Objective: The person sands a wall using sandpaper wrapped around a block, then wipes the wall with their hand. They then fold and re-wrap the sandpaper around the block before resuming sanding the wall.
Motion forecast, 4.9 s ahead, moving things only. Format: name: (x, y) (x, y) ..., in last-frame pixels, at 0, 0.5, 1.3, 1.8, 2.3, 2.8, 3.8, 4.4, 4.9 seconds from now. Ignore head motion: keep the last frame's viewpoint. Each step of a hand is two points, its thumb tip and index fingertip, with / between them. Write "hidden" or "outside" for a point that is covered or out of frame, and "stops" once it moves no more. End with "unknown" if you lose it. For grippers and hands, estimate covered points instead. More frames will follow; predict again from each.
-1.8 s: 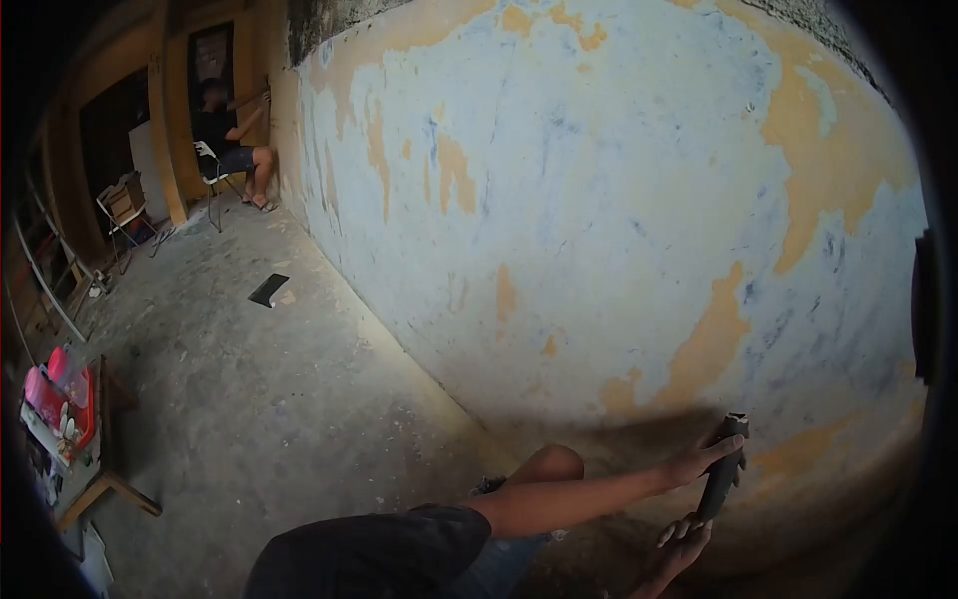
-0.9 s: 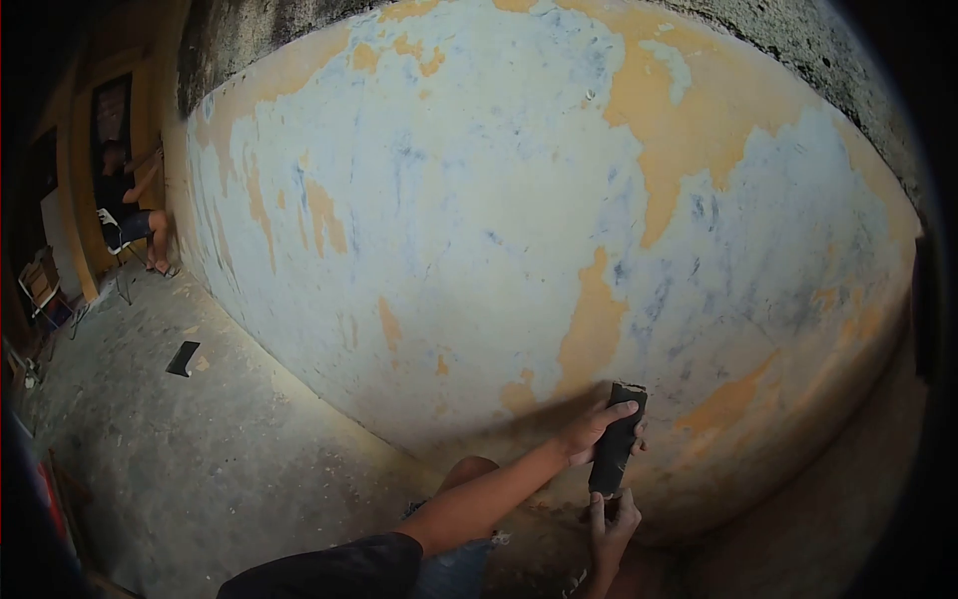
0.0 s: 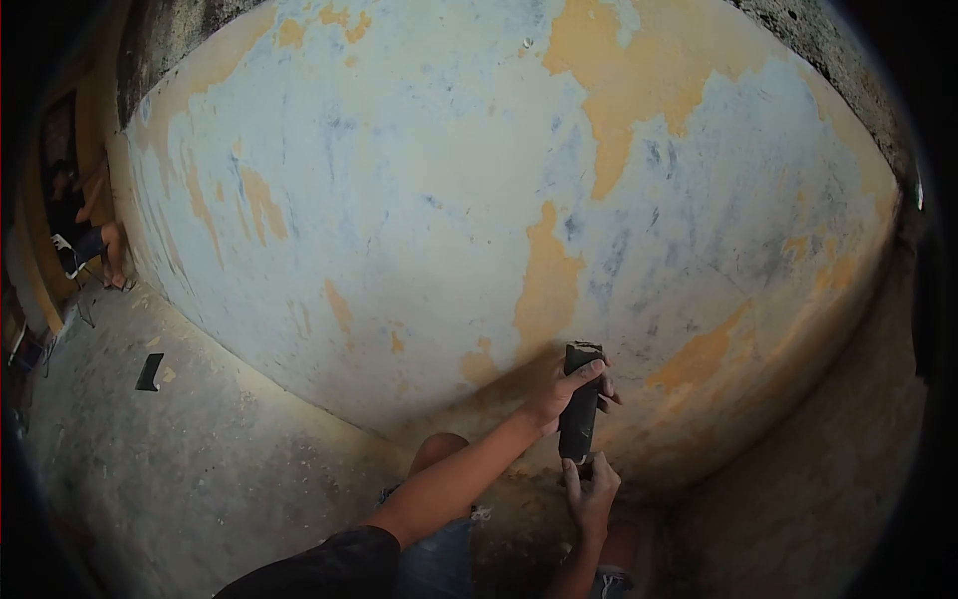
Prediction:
black sandpaper roll: (579, 404) (583, 402) (621, 408) (621, 409) (615, 409) (600, 409) (614, 403) (621, 401) (623, 397)
left hand: (600, 362)/(607, 363) (610, 368)/(610, 372) (622, 414)/(641, 368) (629, 415)/(636, 378) (633, 419)/(643, 376) (618, 422)/(627, 393) (628, 388)/(634, 383) (616, 365)/(640, 379) (607, 368)/(614, 383)
right hand: (562, 464)/(578, 472) (565, 459)/(574, 464) (604, 459)/(582, 471) (594, 459)/(592, 476) (586, 458)/(592, 460) (616, 459)/(572, 468) (607, 457)/(600, 453) (620, 459)/(595, 458) (640, 453)/(613, 461)

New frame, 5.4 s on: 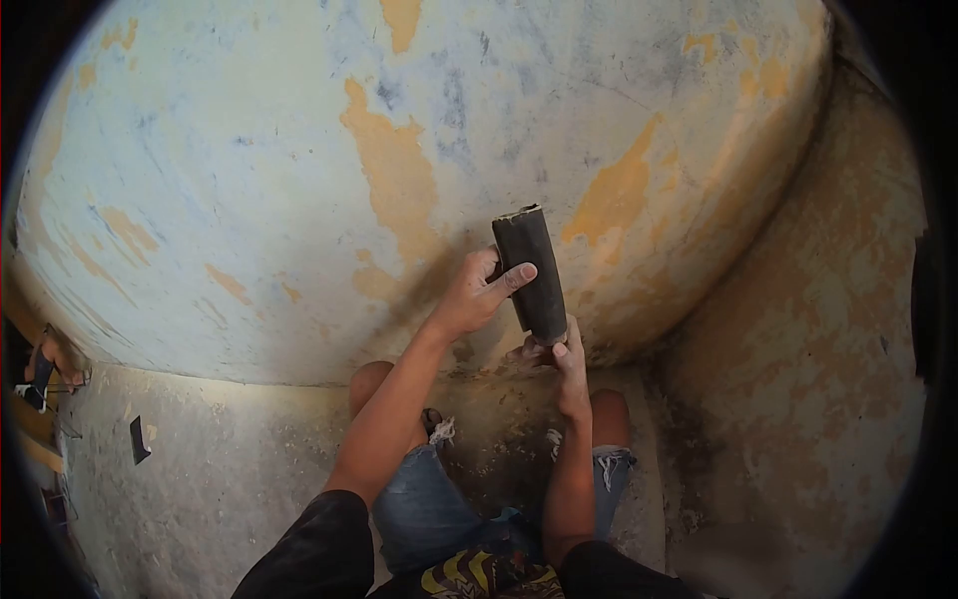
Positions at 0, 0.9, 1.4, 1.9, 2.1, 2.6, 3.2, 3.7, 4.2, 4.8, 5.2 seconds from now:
black sandpaper roll: (531, 276) (543, 285) (553, 298) (572, 307) (568, 299) (545, 294) (532, 287) (551, 317) (557, 290) (536, 311) (567, 330)
left hand: (533, 270)/(533, 273) (553, 286)/(544, 287) (567, 310)/(559, 304) (584, 313)/(570, 305) (574, 297)/(564, 297) (552, 301)/(544, 297) (542, 293)/(528, 285) (500, 248)/(475, 227) (451, 231)/(396, 186) (457, 227)/(404, 181) (461, 218)/(402, 175)
right hand: (563, 334)/(544, 318) (558, 320)/(552, 310) (571, 325)/(549, 331) (624, 338)/(599, 317) (624, 337)/(603, 308) (539, 331)/(532, 319) (537, 325)/(533, 313) (542, 335)/(544, 327) (549, 325)/(554, 316) (534, 337)/(540, 328) (563, 349)/(571, 339)

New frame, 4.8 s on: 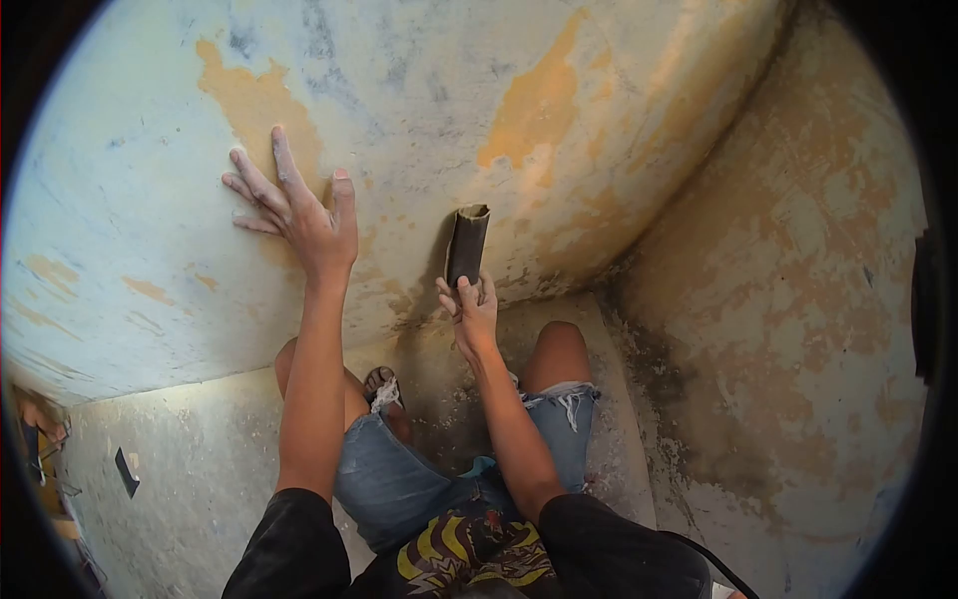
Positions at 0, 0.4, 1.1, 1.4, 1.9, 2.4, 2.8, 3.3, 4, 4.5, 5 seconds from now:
black sandpaper roll: (465, 249) (506, 265) (512, 261) (509, 258) (519, 264) (526, 262) (541, 240) (535, 245) (531, 227) (520, 209) (521, 212)
left hand: (347, 171)/(278, 133) (348, 159)/(275, 127) (395, 182)/(334, 127) (415, 201)/(358, 139) (448, 188)/(414, 118) unknown
right hand: (467, 278)/(474, 267) (504, 286)/(513, 273) (511, 290)/(516, 277) (508, 287)/(514, 272) (521, 283)/(525, 271) (529, 281)/(532, 270) (540, 270)/(546, 256) (541, 274)/(543, 260) (532, 264)/(534, 246) (516, 251)/(520, 238) (519, 244)/(526, 234)

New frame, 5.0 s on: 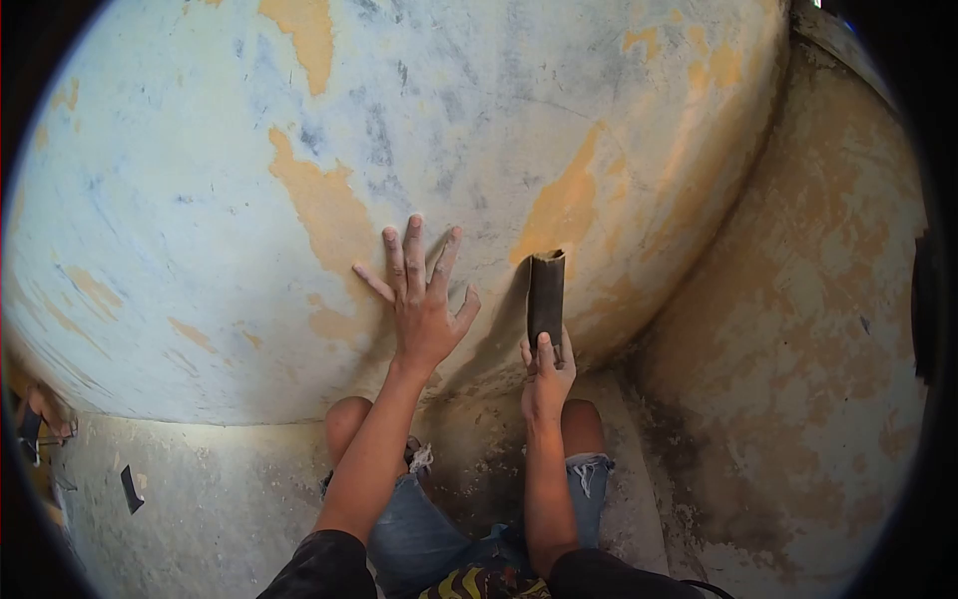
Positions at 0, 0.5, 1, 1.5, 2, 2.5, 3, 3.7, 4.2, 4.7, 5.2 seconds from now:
black sandpaper roll: (546, 302) (505, 308) (490, 347) (510, 284) (513, 294) (512, 378) (536, 397) (527, 395) (516, 396) (525, 377) (683, 289)
left hand: (465, 284)/(451, 228) (463, 293)/(444, 237) (468, 313)/(460, 309) (443, 263)/(476, 278) (465, 285)/(482, 302) (493, 357)/(487, 363) (526, 377)/(516, 383) (530, 401)/(522, 401) (522, 396)/(516, 395) (532, 376)/(523, 382) (515, 340)/(508, 325)
right hand: (544, 332)/(550, 322) (506, 343)/(510, 329) (509, 377)/(520, 349) (572, 298)/(578, 277) (582, 299)/(577, 293) (551, 401)/(536, 404) (555, 414)/(566, 407) (546, 409)/(526, 417) (532, 426)/(513, 423) (543, 401)/(521, 397) (721, 256)/(710, 243)

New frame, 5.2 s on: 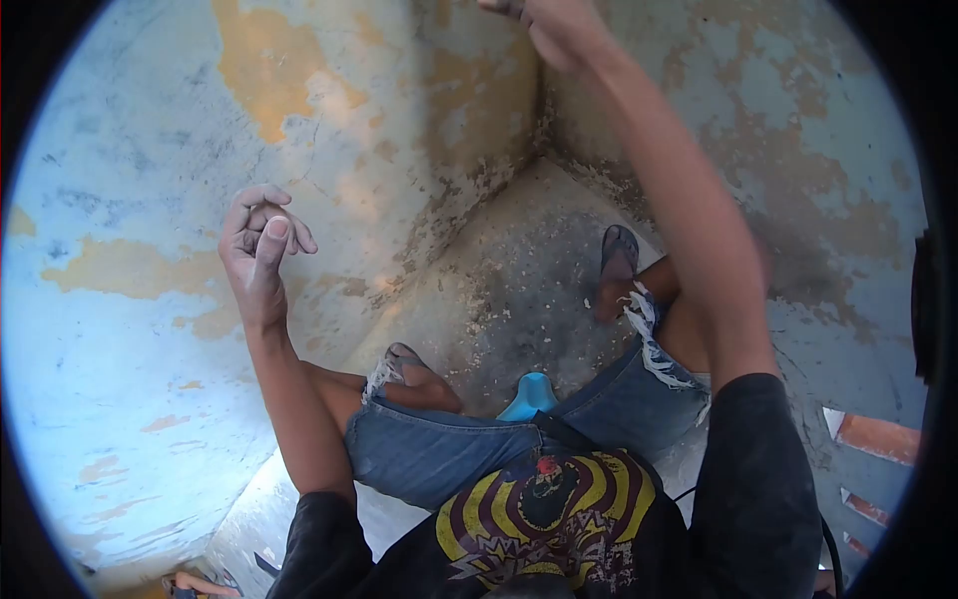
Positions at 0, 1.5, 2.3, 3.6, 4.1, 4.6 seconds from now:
black sandpaper roll: (501, 4) (443, 240) (460, 210) (456, 176) (446, 168) (445, 153)
left hand: (276, 213)/(288, 198) (297, 133)/(216, 129) (363, 117)/(334, 66) (386, 59)/(351, 0) (406, 60)/outside (389, 74)/(318, 4)
right hand: outside (452, 242)/(432, 247) (461, 220)/(446, 227) (455, 182)/(451, 188) (443, 188)/(440, 190) (445, 171)/(441, 170)

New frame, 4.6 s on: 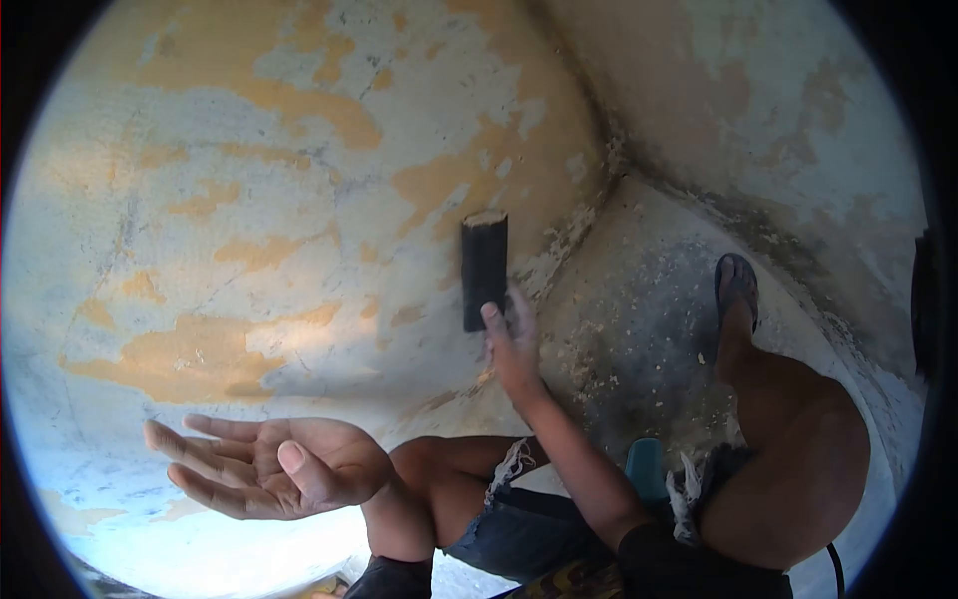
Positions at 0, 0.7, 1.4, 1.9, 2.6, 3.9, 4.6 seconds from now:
black sandpaper roll: (485, 273) (474, 284) (429, 212) (437, 221) (486, 244) (519, 210) (505, 171)
left hand: (286, 444)/(155, 467) (273, 432)/(159, 443) (264, 485)/(167, 487) (261, 461)/(170, 457) (278, 449)/(169, 430) (305, 432)/(198, 398) (338, 432)/(229, 382)
right hand: (487, 311)/(488, 290) (479, 304)/(483, 269) (442, 269)/(446, 231) (455, 268)/(456, 234) (491, 290)/(495, 265) (535, 228)/(523, 219) (508, 225)/(498, 210)

